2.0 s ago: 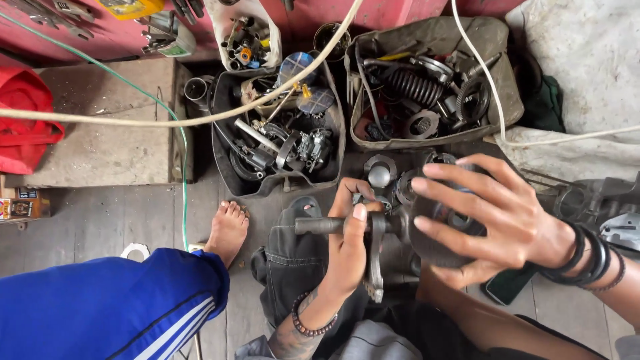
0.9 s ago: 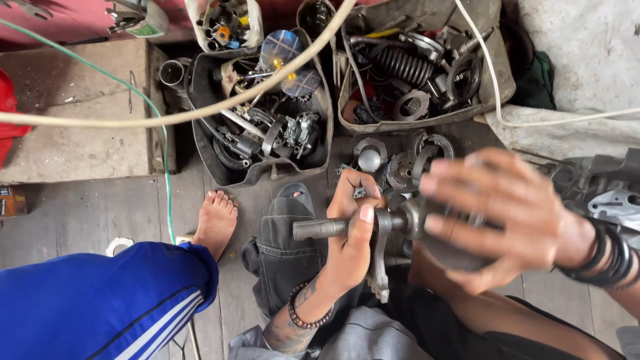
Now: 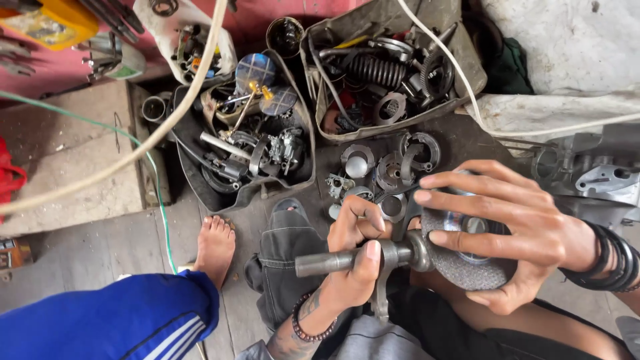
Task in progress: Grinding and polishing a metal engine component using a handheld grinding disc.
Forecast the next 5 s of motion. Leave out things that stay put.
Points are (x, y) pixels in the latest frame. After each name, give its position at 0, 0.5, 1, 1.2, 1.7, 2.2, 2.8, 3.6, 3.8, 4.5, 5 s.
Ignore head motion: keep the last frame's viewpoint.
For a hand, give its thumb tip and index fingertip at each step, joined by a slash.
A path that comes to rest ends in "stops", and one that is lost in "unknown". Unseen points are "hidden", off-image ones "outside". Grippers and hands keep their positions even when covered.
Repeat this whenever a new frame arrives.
splined metal shaft with gear segment: (365, 258) (468, 200) (500, 193) (498, 184) (487, 194) (489, 196) (490, 197) (490, 198) (491, 197) (484, 205) (478, 205)
grinding disc with blue label: (470, 230) (590, 229) (541, 218) (521, 216) (541, 200) (542, 198) (541, 197) (539, 195) (539, 196) (531, 204) (523, 204)
black smartphone: (505, 254) (505, 254) (505, 254) (505, 254) (505, 254) (505, 254) (503, 253) (504, 250) (503, 252) (512, 280) (507, 282)
left hand: (379, 243)/(379, 225) (504, 197)/(511, 172) (536, 194)/(522, 192) (545, 188)/(518, 177) (513, 203)/(506, 188) (513, 207)/(507, 191) (513, 208)/(507, 191) (514, 206)/(509, 190) (511, 205)/(510, 189) (505, 212)/(507, 196) (496, 212)/(493, 196)
right hand: (469, 280)/(437, 237) (544, 289)/(548, 227) (486, 243)/(519, 215) (470, 236)/(507, 210) (587, 270)/(602, 244) (477, 251)/(515, 266) (475, 247)/(504, 261) (472, 250)/(509, 263) (471, 255)/(505, 265) (485, 275)/(517, 293) (484, 274)/(508, 299)

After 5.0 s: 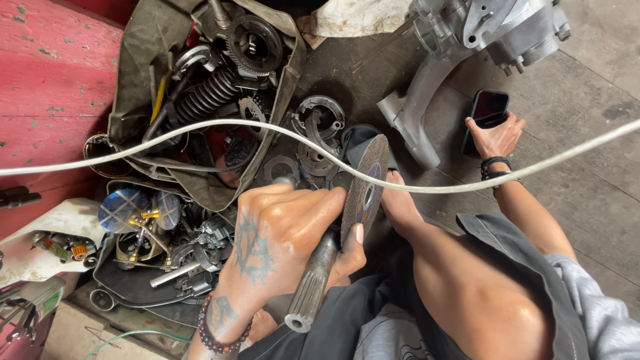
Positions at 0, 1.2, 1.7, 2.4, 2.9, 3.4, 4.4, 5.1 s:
splined metal shaft with gear segment: (326, 250) (322, 266) (304, 272) (298, 269) (288, 245) (212, 278) (228, 325) (226, 334)
grinding disc with blue label: (366, 193) (352, 202) (330, 216) (322, 216) (312, 191) (309, 202) (312, 213) (321, 214)
black smartphone: (485, 120) (421, 90) (421, 86) (425, 81) (345, 119) stops
left hand: (352, 226)/(330, 226) (345, 236)/(324, 233) (322, 246)/(303, 249) (316, 246)/(301, 247) (310, 220)/(301, 207) (221, 242)/(231, 247) (240, 281)/(235, 291) (224, 293)/(230, 302)
right hand: (467, 119)/(506, 114) (400, 93)/(455, 65) (401, 101)/(450, 64) (403, 93)/(456, 56) (341, 266)/(280, 198) (315, 255)/(282, 236) (313, 255)/(288, 247) (317, 248)/(298, 248)

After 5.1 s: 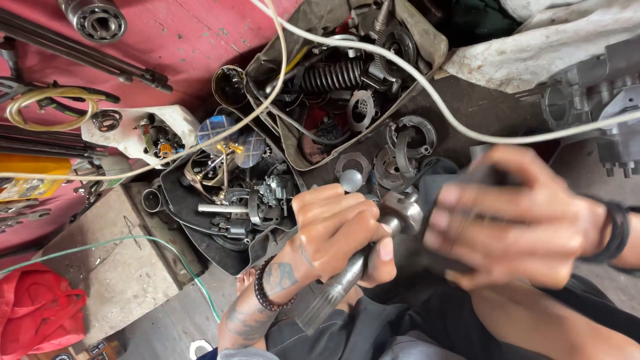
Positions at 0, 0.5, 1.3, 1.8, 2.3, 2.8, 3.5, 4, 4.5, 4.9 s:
splined metal shaft with gear segment: (360, 260) (367, 269) (354, 232) (367, 244) (345, 206) (344, 201) (343, 189) (344, 188) (333, 181) (326, 193)
grinding disc with blue label: (470, 220) (499, 183) (416, 175) (434, 191) (431, 222) (439, 214) (441, 201) (435, 195) (421, 189) (414, 187)
left hand: (388, 227)/(373, 238) (394, 237)/(378, 242) (390, 210)/(365, 213) (408, 226)/(395, 216) (379, 178)/(369, 193) (375, 173)/(363, 192) (372, 159)/(367, 178) (370, 159)/(368, 179) (347, 153)/(363, 176) (319, 167)/(352, 196)
right hand: (438, 244)/(430, 234) (464, 238)/(491, 199) (486, 182)/(522, 173) (427, 271)/(430, 188) (403, 265)/(402, 199) (405, 235)/(397, 215) (406, 230)/(405, 193) (403, 214)/(390, 200) (394, 228)/(378, 190) (395, 213)/(374, 178)

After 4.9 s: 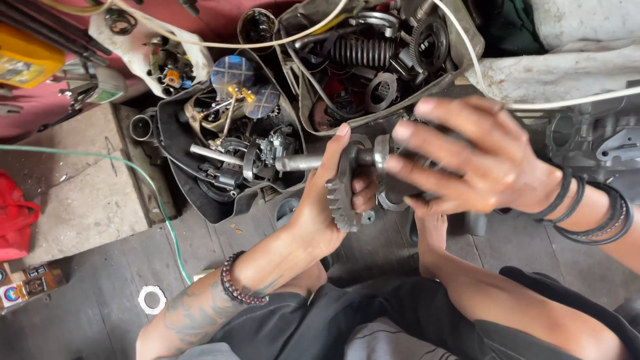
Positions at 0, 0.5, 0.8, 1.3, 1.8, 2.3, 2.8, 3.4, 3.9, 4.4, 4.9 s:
splined metal shaft with gear segment: (340, 160) (332, 209) (311, 228) (304, 248) (309, 237) (315, 246) (324, 257) (323, 249) (320, 252) (328, 259) (329, 257)
grinding disc with blue label: (425, 170) (498, 199) (458, 259) (430, 271) (429, 253) (419, 254) (423, 278) (434, 243) (418, 273) (428, 285) (443, 259)
left hand: (340, 133)/(363, 169) (348, 218)/(366, 201) (320, 232)/(349, 205) (314, 252)/(351, 231) (319, 241)/(346, 221) (328, 247)/(351, 229) (335, 265)/(359, 242) (332, 255)/(358, 235) (330, 261)/(357, 239) (344, 264)/(365, 243) (342, 262)/(364, 241)
right hand: (401, 192)/(389, 153) (579, 171)/(434, 158) (440, 315)/(406, 241) (407, 313)/(382, 274) (406, 298)/(376, 259) (402, 298)/(382, 266) (412, 310)/(390, 287) (412, 301)/(387, 264) (402, 308)/(381, 283) (409, 314)/(391, 285) (413, 315)/(395, 275)

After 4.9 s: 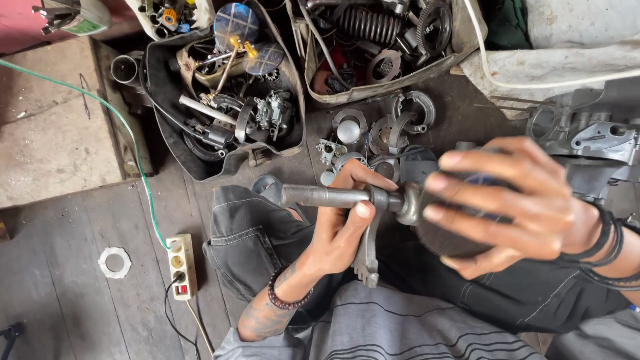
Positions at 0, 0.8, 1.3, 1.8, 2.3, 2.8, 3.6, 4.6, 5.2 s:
splined metal shaft with gear segment: (355, 199) (356, 206) (368, 232) (358, 219) (367, 243) (379, 264) (380, 262) (358, 183) (370, 217)
grinding disc with blue label: (468, 205) (457, 230) (479, 221) (464, 240) (474, 222) (476, 232) (470, 226) (450, 210) (508, 157)
left hand: (373, 202)/(390, 186) (379, 212)/(394, 195) (399, 236)/(402, 217) (390, 226)/(391, 204) (406, 244)/(378, 213) (419, 254)/(383, 228) (419, 253)/(381, 224) (371, 180)/(373, 167) (405, 221)/(378, 190)
right hand: (430, 261)/(418, 221) (435, 255)/(416, 237) (458, 274)/(440, 225) (443, 281)/(425, 251) (453, 282)/(436, 234) (457, 277)/(439, 233) (458, 277)/(435, 234) (413, 225)/(397, 220) (472, 196)/(470, 145)

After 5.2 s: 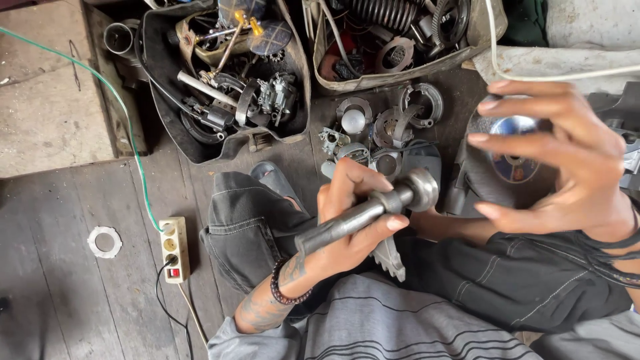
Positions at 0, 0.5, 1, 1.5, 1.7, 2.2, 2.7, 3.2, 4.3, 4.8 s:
splined metal shaft with gear segment: (370, 211) (368, 230) (359, 226) (355, 225) (364, 230) (346, 221) (357, 228) (353, 214) (345, 227) (340, 204)
grinding disc with blue label: (514, 155) (498, 155) (467, 225) (468, 216) (452, 215) (474, 192) (443, 194) (437, 156) (411, 174) (437, 163)
black smartphone: (494, 169) (494, 169) hidden hidden hidden hidden hidden hidden (521, 152) hidden
left hand: (406, 217)/(379, 183) (401, 221)/(370, 193) (404, 214)/(381, 192) (404, 217)/(375, 197) (421, 231)/(387, 201) (391, 213)/(370, 193) (392, 217)/(383, 181) (395, 192)/(386, 180) (375, 200)/(364, 196) (374, 187)/(368, 183)
right hand: (474, 193)/(477, 140) (548, 190)/(476, 140) (438, 265)/(426, 237) (439, 255)/(430, 223) (428, 257)/(431, 225) (453, 241)/(454, 199) (493, 208)/(421, 180) (598, 125)/(471, 132) (501, 144)/(533, 164) (532, 138)/(548, 114)

